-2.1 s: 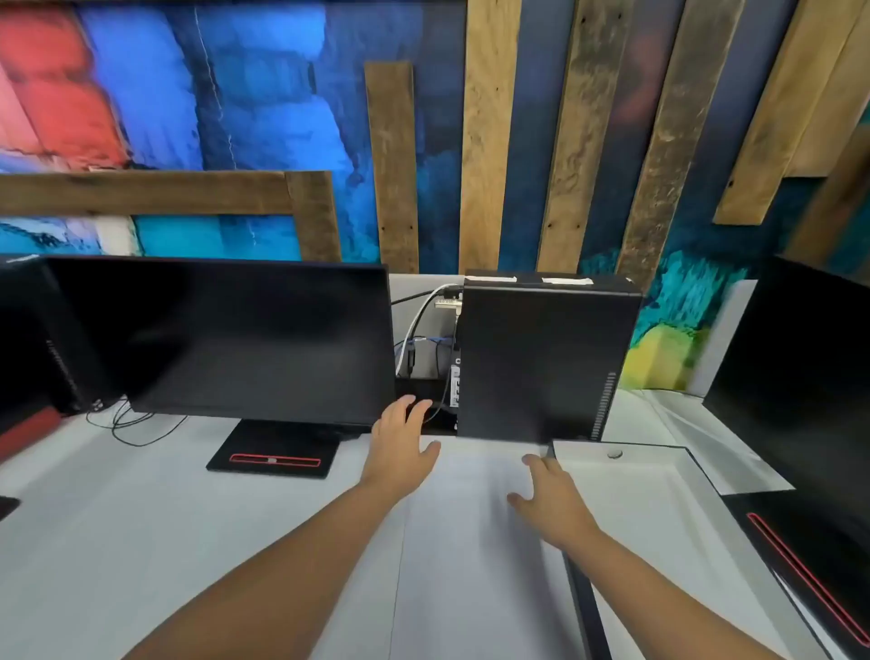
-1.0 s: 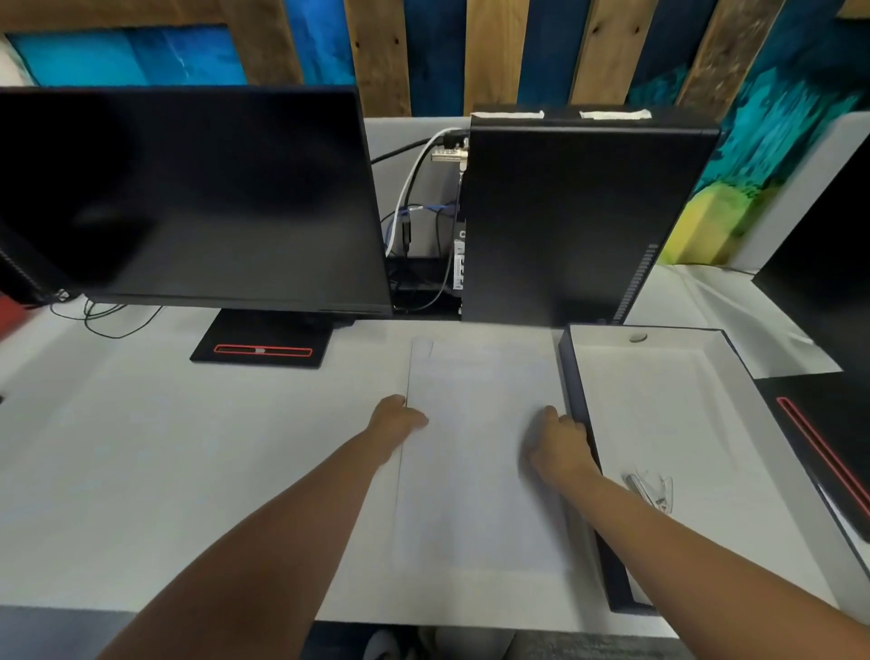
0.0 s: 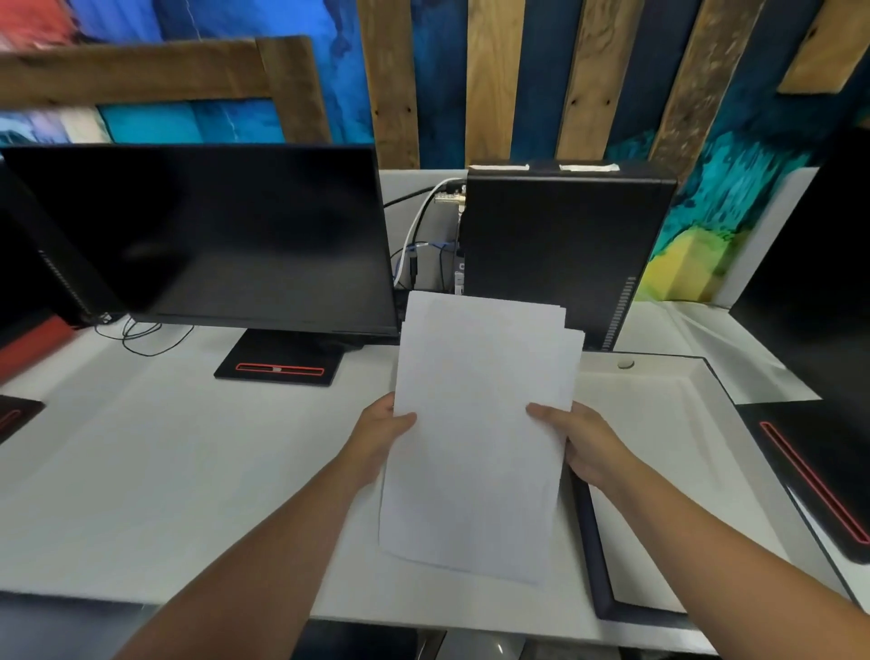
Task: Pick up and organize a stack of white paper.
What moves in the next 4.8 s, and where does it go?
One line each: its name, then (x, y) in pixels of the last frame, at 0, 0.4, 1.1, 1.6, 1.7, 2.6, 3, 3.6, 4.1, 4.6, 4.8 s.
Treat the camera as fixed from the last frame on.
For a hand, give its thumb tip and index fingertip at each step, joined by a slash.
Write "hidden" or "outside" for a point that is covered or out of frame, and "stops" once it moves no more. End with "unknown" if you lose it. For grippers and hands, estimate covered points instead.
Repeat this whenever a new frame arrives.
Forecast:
stack of white paper: (476, 433) (484, 387) (484, 394) (485, 402) (489, 390) (495, 373) (487, 372) (466, 411) (463, 425) (466, 412) (469, 416)
left hand: (415, 421)/(424, 400) (427, 388)/(430, 368) (442, 371)/(437, 355) (458, 389)/(441, 376) (458, 382)/(438, 369) (473, 316)/(466, 308) (471, 321)/(454, 319) (403, 398)/(394, 380) (399, 419)/(390, 404) (399, 404)/(389, 385) (400, 368)/(393, 351)
right hand: (528, 410)/(525, 404) (527, 381)/(523, 369) (520, 372)/(528, 358) (512, 395)/(525, 376) (517, 389)/(528, 371) (516, 377)/(527, 364) (521, 379)/(528, 375) (539, 390)/(539, 376) (528, 409)/(537, 396) (529, 402)/(538, 391) (537, 393)/(540, 379)

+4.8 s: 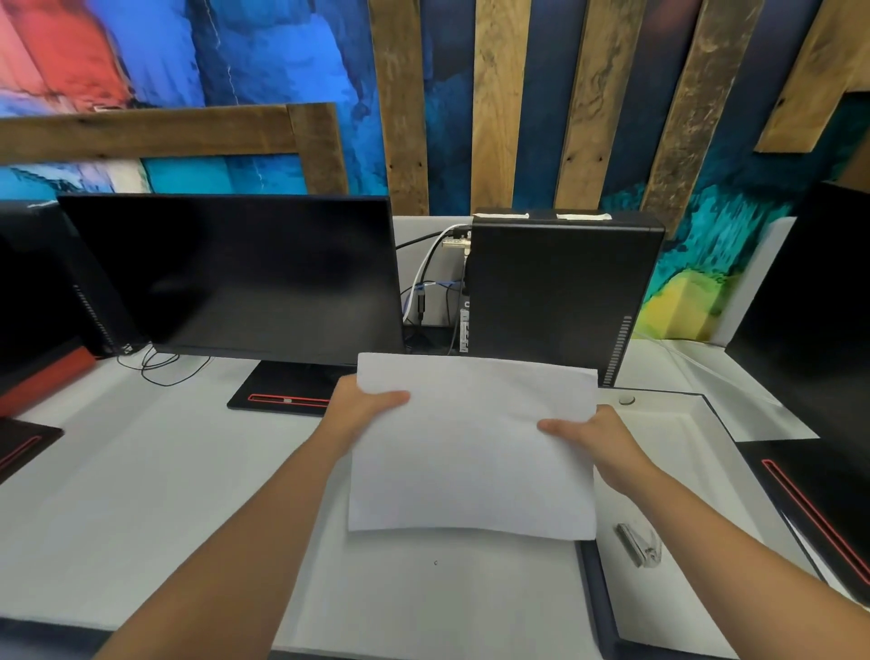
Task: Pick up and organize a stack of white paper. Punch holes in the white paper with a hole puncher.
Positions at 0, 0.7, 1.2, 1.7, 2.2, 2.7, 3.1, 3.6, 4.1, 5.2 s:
stack of white paper: (473, 446) (480, 469) (460, 458) (483, 441) (485, 451) (488, 443) (492, 450) (489, 464) (494, 464) (491, 472)
small metal hole puncher: (638, 546) (638, 546) (638, 546) (638, 546) (638, 546) (638, 546) (638, 546) (638, 546) (638, 539) (624, 490)
left hand: (408, 399)/(402, 383) (460, 420)/(455, 414) (444, 412)/(438, 405) (445, 420)/(437, 403) (448, 419)/(440, 402) (459, 436)/(444, 421) (460, 424)/(453, 415) (462, 433)/(454, 426) (467, 433)/(461, 427) (461, 441)/(456, 434)
right hand: (539, 426)/(542, 413) (521, 423)/(526, 405) (550, 415)/(551, 408) (521, 406)/(527, 391) (521, 414)/(527, 401) (519, 432)/(526, 417) (523, 423)/(528, 410) (590, 463)/(579, 455) (634, 543)/(632, 527) (626, 497)/(624, 492)

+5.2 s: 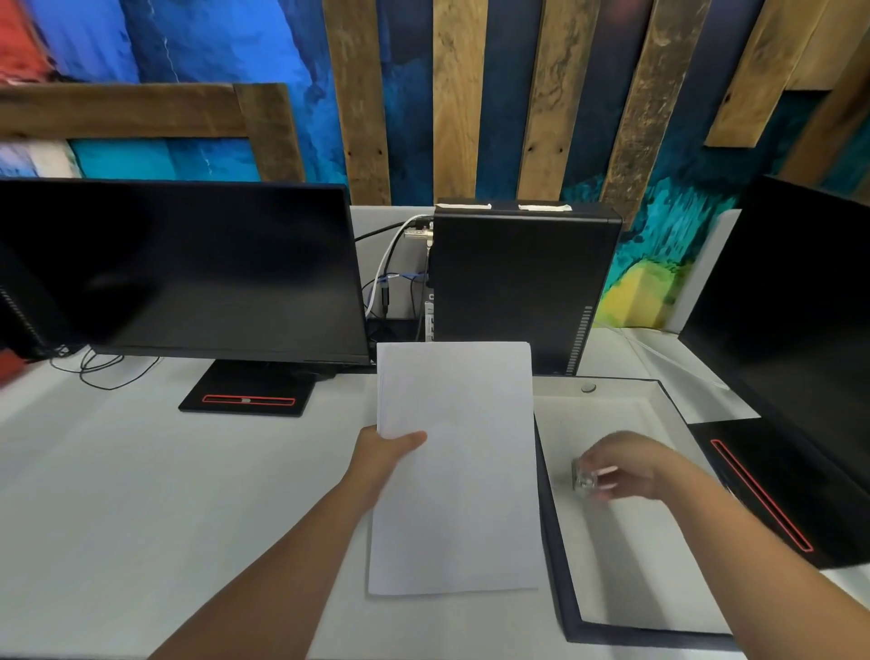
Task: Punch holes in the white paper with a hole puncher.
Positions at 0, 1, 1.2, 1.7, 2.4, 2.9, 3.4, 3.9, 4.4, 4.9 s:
small metal hole puncher: (585, 478) (485, 312) (479, 317) (443, 326) (391, 329) (388, 330) (396, 339) (405, 341) (404, 332) (442, 318)
right hand: (586, 483)/(585, 478) (488, 322)/(491, 289) (482, 325)/(474, 302) (443, 332)/(437, 319) (388, 334)/(386, 327) (383, 336)/(384, 328) (394, 329)/(395, 326) (405, 331)/(405, 332) (404, 327)/(407, 333) (446, 321)/(437, 317)

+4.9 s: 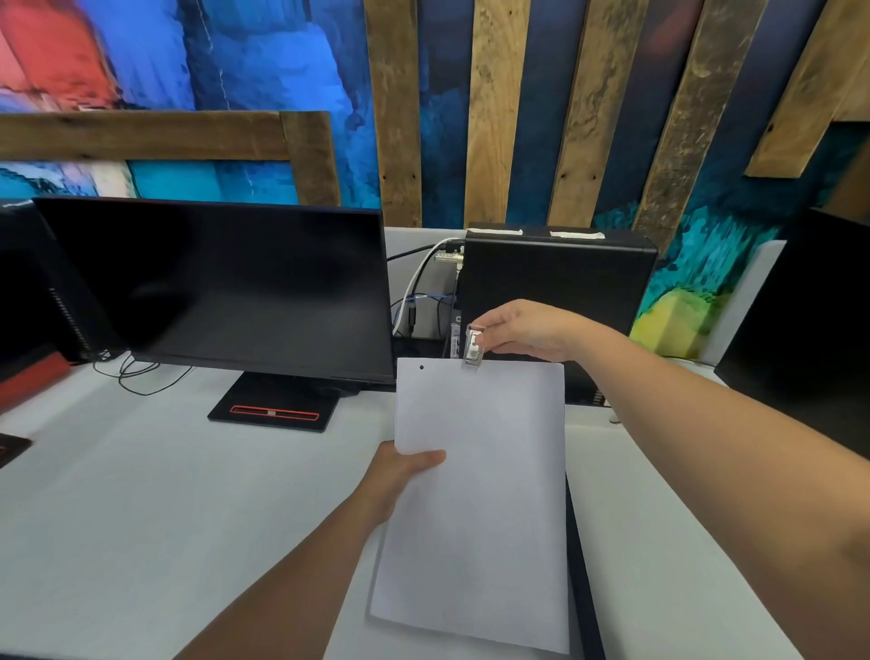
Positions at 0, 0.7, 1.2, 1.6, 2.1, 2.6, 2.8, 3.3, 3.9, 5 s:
small metal hole puncher: (473, 346) (476, 360) (474, 367) (472, 364) (484, 349) (514, 351) (516, 352) (518, 359) (521, 357) (560, 475)
right hand: (475, 347)/(466, 341) (479, 356)/(468, 344) (473, 357)/(452, 338) (472, 357)/(466, 345) (481, 340)/(475, 333) (509, 345)/(503, 331) (513, 346)/(506, 334) (514, 347)/(505, 337) (517, 347)/(511, 332) (573, 468)/(565, 471)

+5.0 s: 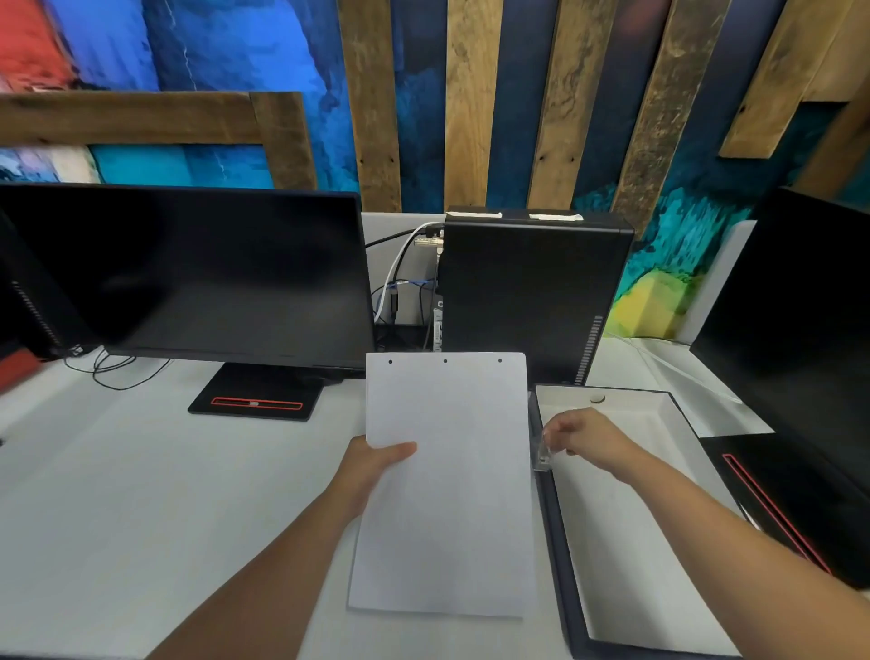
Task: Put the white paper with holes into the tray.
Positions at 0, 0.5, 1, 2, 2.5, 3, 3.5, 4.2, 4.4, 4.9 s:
stack of white paper: (444, 479) (436, 483) (439, 478) (452, 434) (456, 428) (461, 422) (533, 446) (637, 507) (642, 524) (639, 531)
small metal hole puncher: (541, 453) (536, 504) stops
left hand: (416, 449)/(413, 438) (408, 454)/(404, 442) (409, 448)/(408, 438) (423, 418)/(412, 401) (423, 437)/(413, 421) (424, 413)/(418, 397) (467, 422)/(479, 403) (575, 500)/(574, 465) (593, 518)/(578, 486) (608, 530)/(584, 484)
right hand: (554, 447)/(546, 450) (548, 487)/(533, 505) (533, 457)/(522, 435) (488, 408)/(493, 400) (480, 437)/(492, 426) (496, 415)/(498, 403) (595, 437)/(608, 404) (732, 519)/(701, 483) (723, 526)/(700, 486) (705, 538)/(697, 509)

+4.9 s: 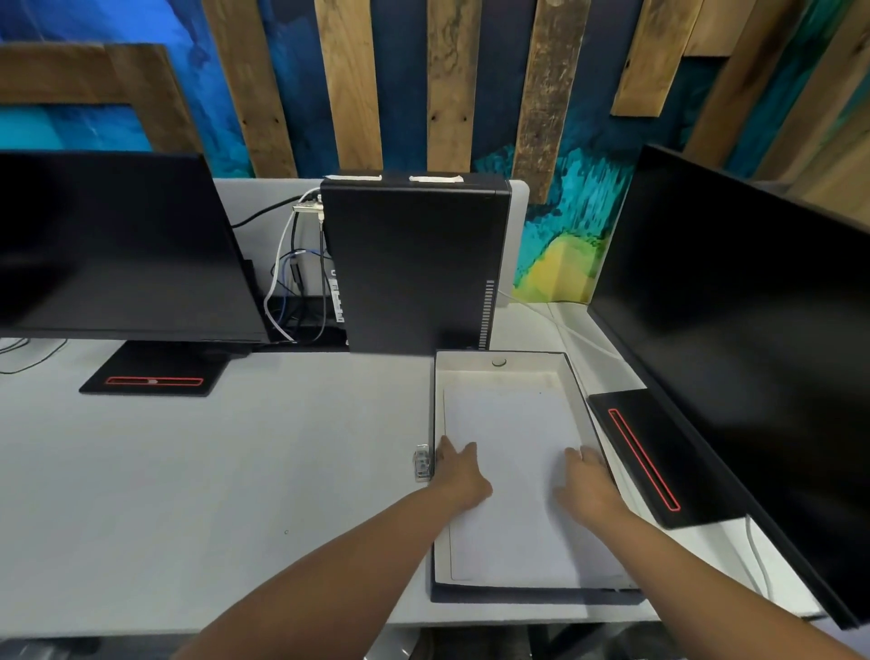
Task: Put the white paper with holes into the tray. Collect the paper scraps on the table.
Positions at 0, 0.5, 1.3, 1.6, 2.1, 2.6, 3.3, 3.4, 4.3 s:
stack of white paper: (523, 483) (524, 463) stops
left hand: (482, 483)/(470, 443) (419, 438)/(429, 439) (283, 423)/(291, 416) (296, 415)/(300, 402) (302, 404)/(305, 390) (312, 392)/(311, 378) (316, 366)/(307, 355) (323, 368)/(316, 356) (329, 404)/(344, 389)
right hand: (570, 485)/(570, 459) (463, 438)/(456, 424) (345, 430)/(360, 413) (364, 415)/(389, 401) (360, 395)/(393, 379) (345, 389)/(371, 372) (335, 381)/(362, 359) (333, 381)/(360, 358) (341, 414)/(375, 397)

